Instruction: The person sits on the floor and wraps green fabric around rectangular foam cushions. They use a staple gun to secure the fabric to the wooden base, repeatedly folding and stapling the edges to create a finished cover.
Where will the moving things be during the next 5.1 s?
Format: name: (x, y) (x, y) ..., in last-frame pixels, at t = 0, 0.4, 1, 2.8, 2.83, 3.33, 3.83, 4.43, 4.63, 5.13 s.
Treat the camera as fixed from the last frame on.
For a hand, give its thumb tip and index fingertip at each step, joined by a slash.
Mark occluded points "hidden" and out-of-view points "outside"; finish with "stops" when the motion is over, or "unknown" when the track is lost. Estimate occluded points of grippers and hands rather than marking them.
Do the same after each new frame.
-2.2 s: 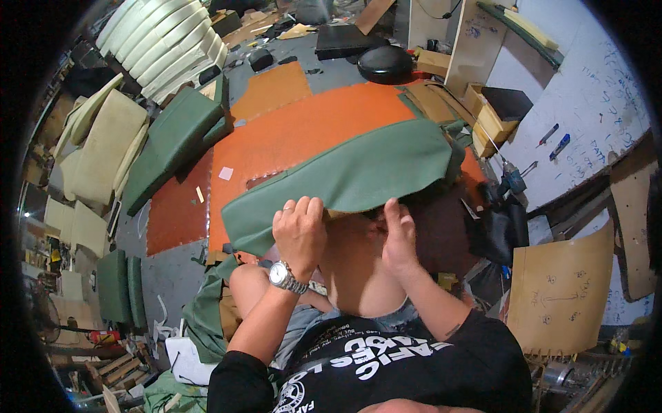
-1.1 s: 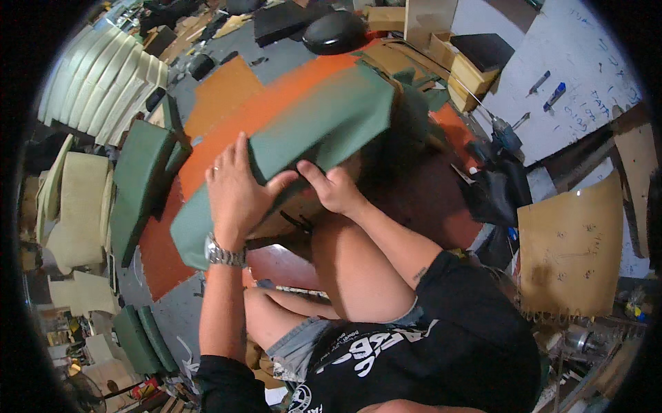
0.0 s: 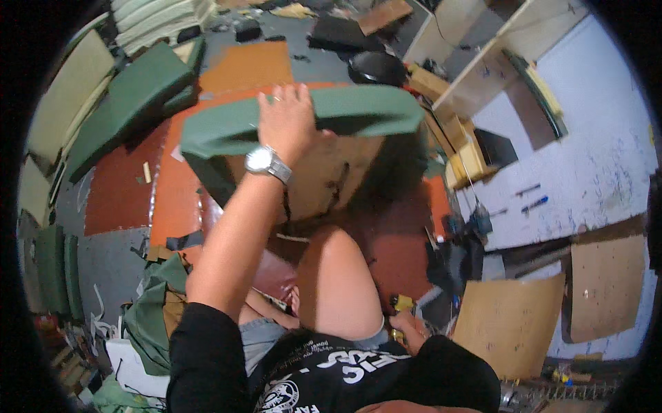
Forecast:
yellow and black staple gun: (401, 313) (395, 211) (389, 238) (389, 308) (389, 308) (409, 238) (413, 162) (393, 173) (389, 173) (371, 181)
left hand: (323, 132)/(301, 86) (325, 138)/(302, 88) (324, 156)/(307, 102) (383, 124)/(363, 85) (383, 124)/(363, 85) (386, 125)/(365, 88) (383, 129)/(366, 86) (376, 132)/(369, 87) (348, 122)/(352, 94) (331, 139)/(348, 84)
right hand: (391, 316)/(403, 310) (379, 223)/(383, 219) (375, 245)/(386, 242) (379, 302)/(391, 293) (381, 305)/(394, 296) (400, 240)/(402, 239) (400, 154)/(398, 155) (382, 168)/(385, 165) (380, 166)/(379, 169) (360, 173)/(362, 171)

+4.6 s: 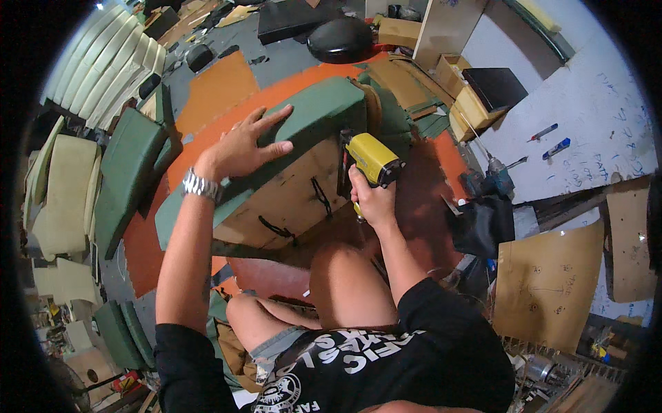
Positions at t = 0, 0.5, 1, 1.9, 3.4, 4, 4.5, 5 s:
wood-backed cushion with loose green cover: (281, 165) (277, 169) (287, 176) (299, 227) (299, 227) (268, 180) (264, 163) (253, 164)
yellow and black staple gun: (370, 165) (349, 179) (396, 231) (420, 269) stops
left hand: (291, 145)/(288, 107) (288, 164)/(277, 100) (321, 171)/(294, 117) (310, 404)/(312, 398) (279, 375)/(272, 367) (216, 254)/(179, 220) (215, 214)/(187, 188) (216, 194)/(178, 173)
right hand: (350, 169)/(352, 171) (328, 188)/(334, 182) (395, 239)/(402, 230) (431, 362)/(433, 330) (393, 251)/(406, 216) (323, 111)/(346, 105) (225, 197)/(237, 209) (226, 191)/(226, 201)

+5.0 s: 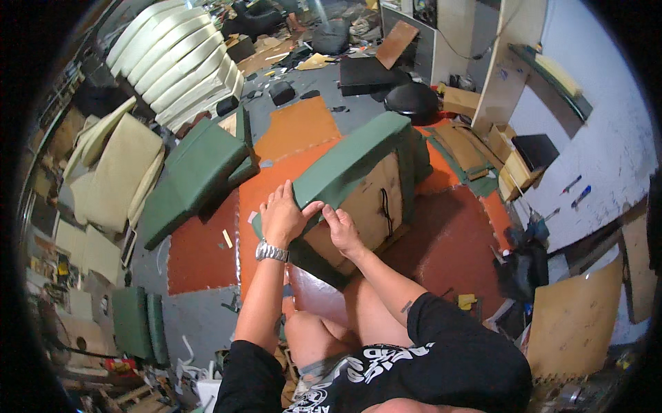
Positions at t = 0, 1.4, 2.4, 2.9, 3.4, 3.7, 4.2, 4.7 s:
wood-backed cushion with loose green cover: (346, 194) (349, 198) (355, 207) (358, 206) (354, 201) (349, 200) (345, 199) (352, 205)
yellow and black staple gun: (468, 304) (384, 195) (411, 261) (437, 288) (437, 288) (437, 288) (444, 281) (388, 234)
left hand: (321, 207)/(285, 181) (328, 208)/(291, 179) (300, 257)/(286, 213) (303, 259)/(275, 220) (299, 242)/(276, 219) (299, 239)/(279, 224) (292, 224)/(270, 206) (299, 227)/(276, 208)
right hand: (325, 209)/(319, 219) (379, 191)/(383, 195) (410, 268)/(412, 254) (306, 234)/(301, 247) (302, 245)/(291, 254) (329, 249)/(329, 257) (430, 288)/(436, 286) (394, 244)/(396, 234)

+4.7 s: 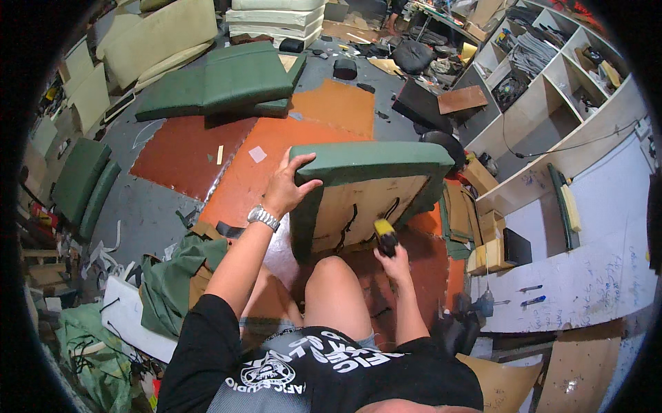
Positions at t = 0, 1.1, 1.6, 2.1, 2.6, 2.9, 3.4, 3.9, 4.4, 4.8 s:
wood-backed cushion with loose green cover: (367, 196) (370, 194) (378, 205) (376, 201) (334, 180) (286, 195) (311, 211) (377, 262) (427, 256) (421, 249)
yellow and black staple gun: (385, 236) (325, 221) (385, 283) (404, 338) hidden hidden hidden hidden hidden hidden
left hand: (319, 184)/(312, 155) (313, 191)/(316, 160) (327, 222)/(316, 184) (423, 207)/(419, 167) (265, 199)/(262, 147) (175, 163)/(190, 140) (177, 171)/(211, 153) (290, 225)/(306, 223) (338, 256)/(338, 233) (346, 230)/(341, 220)
right hand: (376, 249)/(382, 241) (320, 223)/(329, 215) (377, 290)/(386, 275) (399, 317)/(407, 314) (394, 237)/(383, 237) (382, 184)/(367, 179) (379, 247)/(366, 252) (433, 290)/(433, 293) (390, 229)/(403, 219) (443, 236)/(450, 235)

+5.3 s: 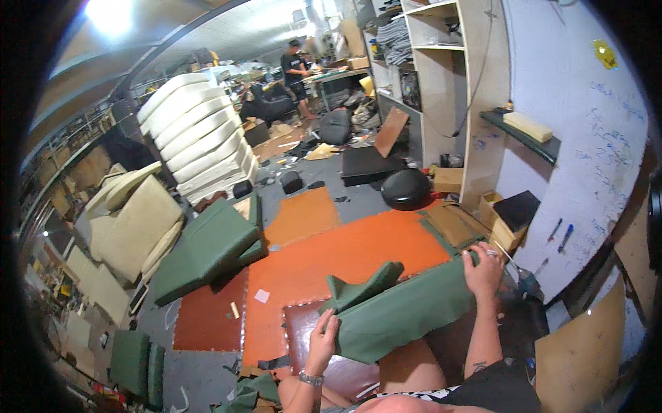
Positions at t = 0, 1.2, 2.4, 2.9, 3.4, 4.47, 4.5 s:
right hand: (465, 255)/(473, 250) (468, 255)/(475, 250) (476, 246)/(481, 244) (476, 247)/(482, 243) (471, 252)/(477, 247) (469, 257)/(475, 253) (469, 257)/(476, 253)

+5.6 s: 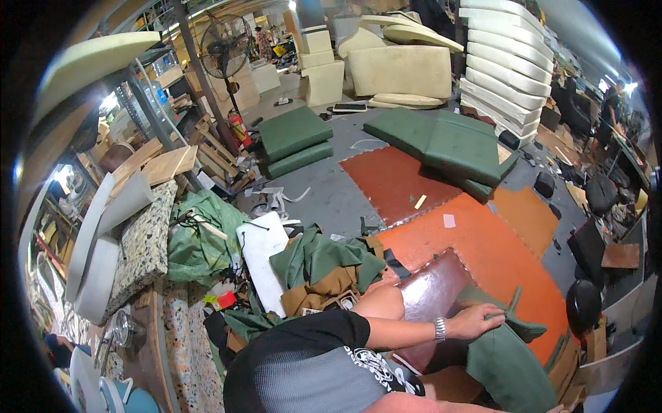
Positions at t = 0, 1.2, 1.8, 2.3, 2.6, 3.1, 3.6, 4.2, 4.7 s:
wood-backed cushion with loose green cover: (504, 361) (509, 369) (508, 368) (480, 340) (489, 340) (475, 347) (498, 349) (503, 341) (500, 337)
left hand: (500, 320)/(499, 313) (500, 322)/(499, 314) (491, 308)/(476, 319) (440, 278)/(449, 274) (445, 326)/(452, 270) (421, 292)/(428, 279) (462, 348)/(497, 336) (484, 338)/(504, 328) (501, 320)/(501, 316)
right hand: (563, 406)/(565, 411) (567, 405)/(568, 406) outside (548, 386)/(542, 398) (551, 386)/(545, 394) (478, 350)/(507, 341) (471, 375)/(491, 355) (514, 350)/(521, 332) (515, 333)/(514, 332)

